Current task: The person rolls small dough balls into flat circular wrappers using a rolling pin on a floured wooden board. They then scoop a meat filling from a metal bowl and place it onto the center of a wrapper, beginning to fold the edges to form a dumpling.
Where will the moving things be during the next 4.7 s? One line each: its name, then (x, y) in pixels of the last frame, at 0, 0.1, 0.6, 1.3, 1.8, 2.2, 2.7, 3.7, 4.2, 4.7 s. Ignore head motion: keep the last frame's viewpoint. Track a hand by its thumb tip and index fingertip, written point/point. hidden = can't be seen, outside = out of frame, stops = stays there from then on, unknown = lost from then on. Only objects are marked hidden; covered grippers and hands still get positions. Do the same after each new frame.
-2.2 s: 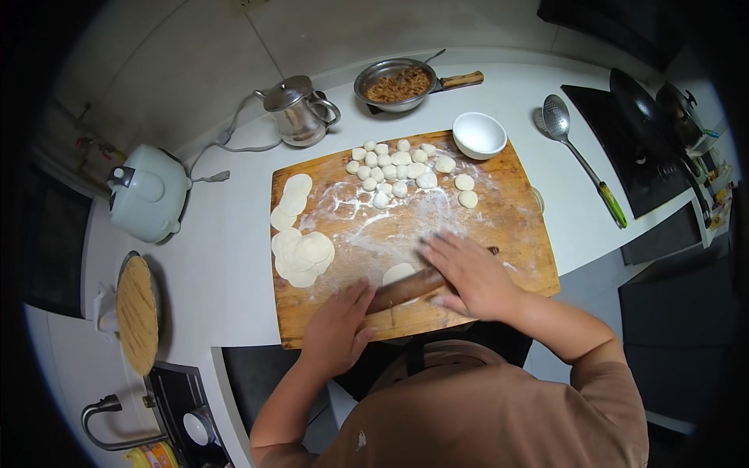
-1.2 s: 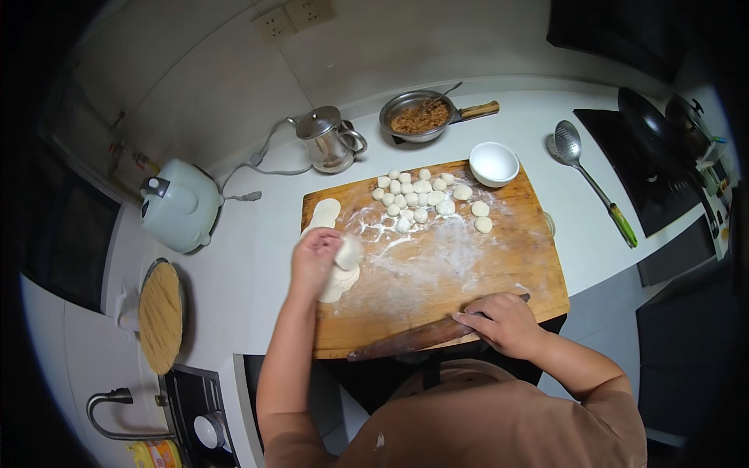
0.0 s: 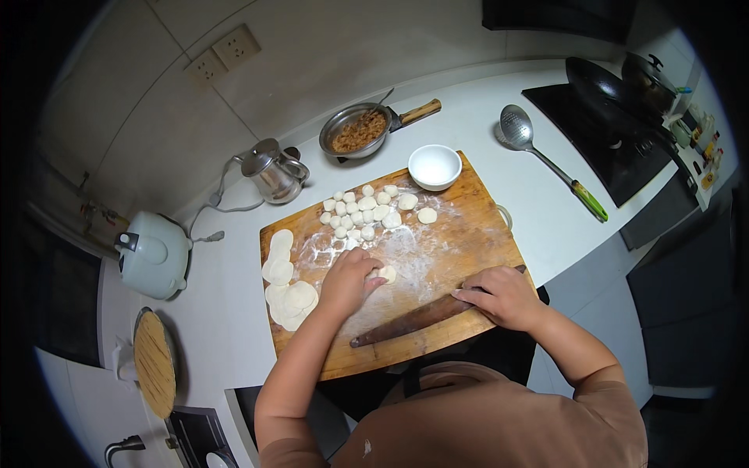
wooden rolling pin: (435, 311) (435, 310) (427, 312) (427, 323) (408, 282) (415, 304) (418, 322) (401, 313) (402, 305) (406, 337)
round piece of dough: (386, 274) (380, 271) (361, 259) (389, 278) (410, 292) (410, 292) (407, 289) (380, 297) stops
left hand: (380, 279)/(375, 269) (376, 271)/(368, 264) (365, 290)/(359, 257) (393, 317)/(410, 278) (374, 313)/(364, 270) (379, 322)/(377, 287) (405, 296)/(406, 285) (374, 348)/(356, 304) (374, 328)/(372, 292) (376, 345)/(376, 317)
right hand: (476, 302)/(458, 294) (477, 301)/(459, 292) (471, 301)/(453, 292) (467, 310)/(446, 304) (429, 280)/(419, 242) (443, 318)/(433, 278) (456, 321)/(437, 308) (424, 319)/(411, 279) (434, 310)/(420, 271) (443, 335)/(422, 321)

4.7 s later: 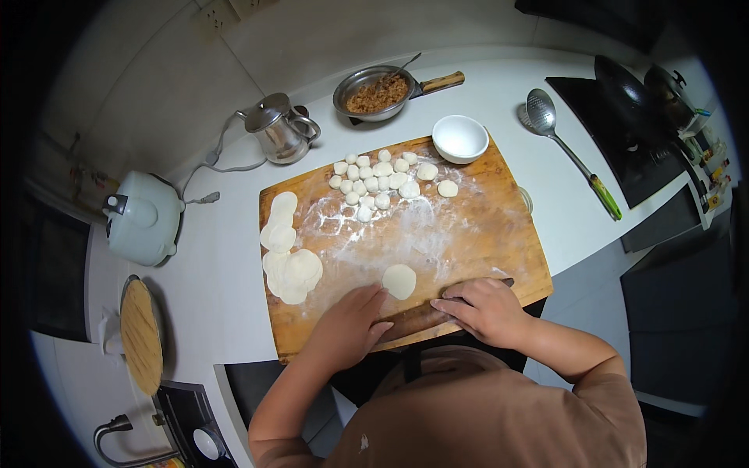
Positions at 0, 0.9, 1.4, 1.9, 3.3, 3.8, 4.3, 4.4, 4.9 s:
wooden rolling pin: (417, 318) (399, 286) (405, 328) (387, 293) (426, 325) (512, 161) (528, 165) (523, 168) (527, 172)
round piece of dough: (399, 281) (399, 281) (388, 294) (387, 304) (385, 300) (384, 301) (351, 254) (330, 241) (272, 241)
left hand: (383, 325)/(384, 294) (362, 304)/(358, 269) (383, 287)/(371, 281) (355, 316)/(335, 273) (384, 293)/(384, 275) (377, 296)/(373, 287) (336, 243)/(336, 233) (313, 234)/(312, 220) (253, 235)/(256, 221)
right hand: (456, 319)/(436, 302) (427, 296)/(415, 255) (443, 324)/(425, 304) (403, 285)/(390, 254) (464, 308)/(446, 299) (529, 217)/(539, 190) (533, 201)/(545, 175) (532, 201)/(542, 176) (411, 207)/(405, 175)

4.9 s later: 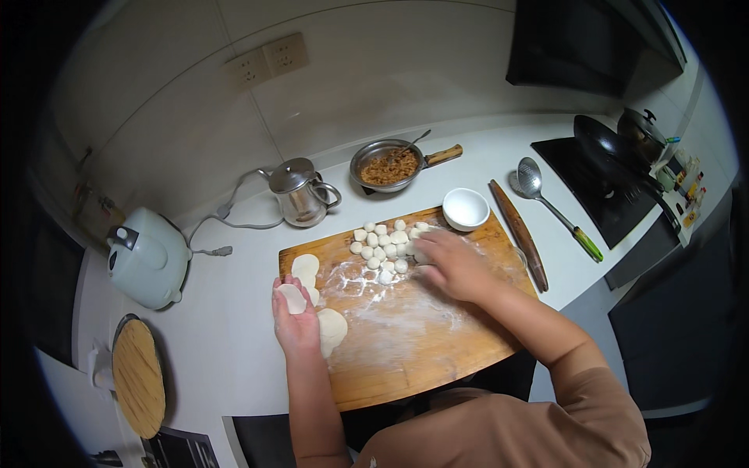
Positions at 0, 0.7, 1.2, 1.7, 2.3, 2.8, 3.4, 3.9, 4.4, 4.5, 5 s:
round piece of dough: (291, 298) (306, 300) (306, 302) (305, 302) (266, 308) (286, 304) (303, 302) (311, 301) (309, 298) (313, 298) (338, 315)
metal bowl of meat filling: (387, 166) (387, 166) (387, 166) (387, 166) (387, 166) (387, 166) (387, 166) (389, 166) (403, 204) (423, 249) (441, 338)
metal spoon: (413, 143) (413, 143) (413, 143) (413, 143) (413, 143) (413, 143) (413, 143) (413, 143) (430, 167) (449, 202) (457, 294)
bunch of small dough balls: (390, 247) (436, 245) (470, 264) (484, 255) (478, 260) stops
small dough ball: (369, 227) (369, 227) (369, 227) (369, 227) (335, 251) hidden hidden hidden hidden hidden hidden
left hand: (274, 291)/(275, 278) (290, 290)/(293, 275) (289, 292)/(293, 276) (288, 291)/(292, 277) (254, 309)/(246, 294) (275, 302)/(269, 284) (294, 298)/(287, 281) (307, 299)/(298, 278) (312, 304)/(298, 278) (314, 302)/(301, 277) (329, 309)/(329, 291)
right hand: (425, 270)/(420, 241) (403, 266)/(401, 253) (462, 261)/(461, 248) (417, 253)/(424, 227) (368, 256)/(358, 248) (448, 288)/(440, 272) (421, 251)/(420, 228) (401, 176)/(392, 181) (443, 220)/(435, 225) (467, 261)/(460, 265) (479, 341)/(476, 353)

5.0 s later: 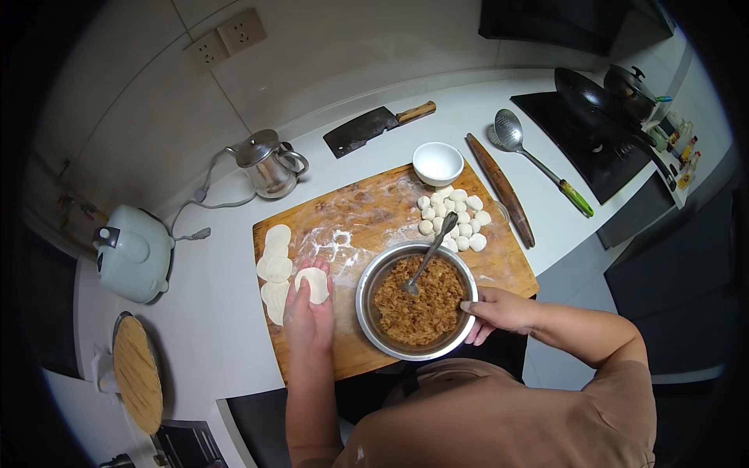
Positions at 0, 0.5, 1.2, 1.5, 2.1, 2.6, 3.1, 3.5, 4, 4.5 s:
round piece of dough: (311, 284) (334, 284) (330, 291) (334, 292) (344, 294) (331, 305) (335, 314) stops
metal spoon: (431, 252) (427, 260) (470, 262) (435, 313) (453, 296) (454, 288) (451, 298) (445, 284) (449, 283) (447, 296)
left hand: (301, 278)/(302, 261) (329, 281)/(323, 259) (331, 288)/(317, 269) (338, 290)/(318, 272) (352, 291)/(327, 271) (334, 302)/(317, 278) (377, 304)/(366, 278) stops
right hand: (461, 302)/(460, 316) (431, 262)/(423, 253) (485, 267)/(479, 268) (453, 348)/(452, 337) (466, 310)/(463, 312) (479, 276)/(473, 300) (471, 288)/(471, 306) (460, 269)/(463, 290) (463, 252)/(468, 280) (454, 305)/(462, 303)

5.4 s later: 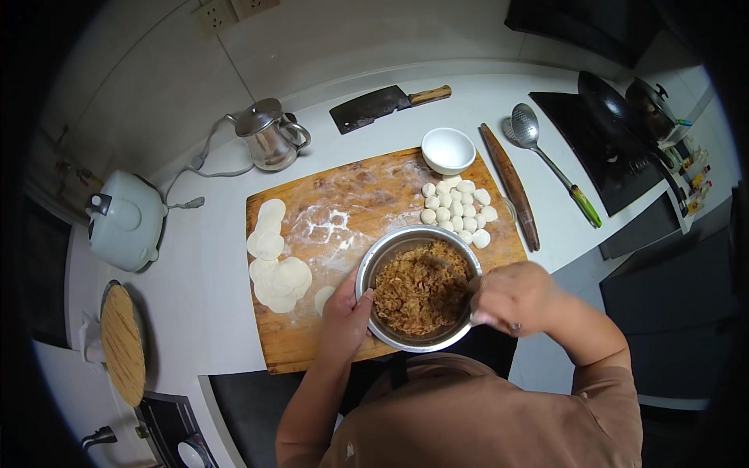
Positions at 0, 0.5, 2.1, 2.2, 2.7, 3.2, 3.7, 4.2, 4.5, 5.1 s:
metal spoon: (468, 289) (452, 303) (456, 313) (475, 309) (475, 306) (458, 315) (446, 287) (428, 315) (430, 308) (435, 301)
right hand: (467, 318)/(484, 309) (461, 338)/(475, 328) (460, 329)/(461, 326) (483, 327)/(487, 325) (477, 327)/(479, 326) (475, 304)/(473, 323) (463, 276)/(461, 297) (424, 320)/(431, 318) (430, 315)/(437, 312) (433, 317)/(441, 312)

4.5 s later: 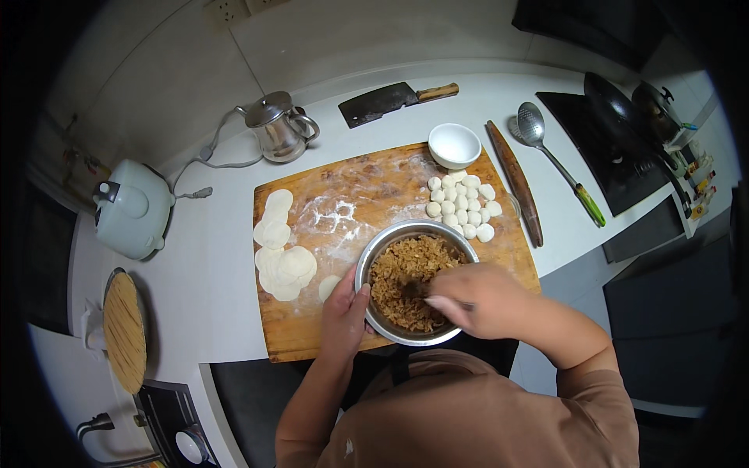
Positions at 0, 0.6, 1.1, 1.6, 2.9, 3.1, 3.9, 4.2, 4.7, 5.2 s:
metal spoon: (432, 296) (438, 289) (439, 301) (469, 261) (445, 272) (450, 263) (415, 304) (422, 301) (433, 261) (434, 263)
right hand: (432, 303)/(439, 301) (435, 305)/(444, 301) (440, 308)/(447, 307) (493, 252)/(487, 272) (451, 273)/(455, 283) (461, 253)/(459, 273) (413, 328)/(413, 316) (414, 324)/(419, 313) (444, 243)/(434, 270) (446, 243)/(434, 270)

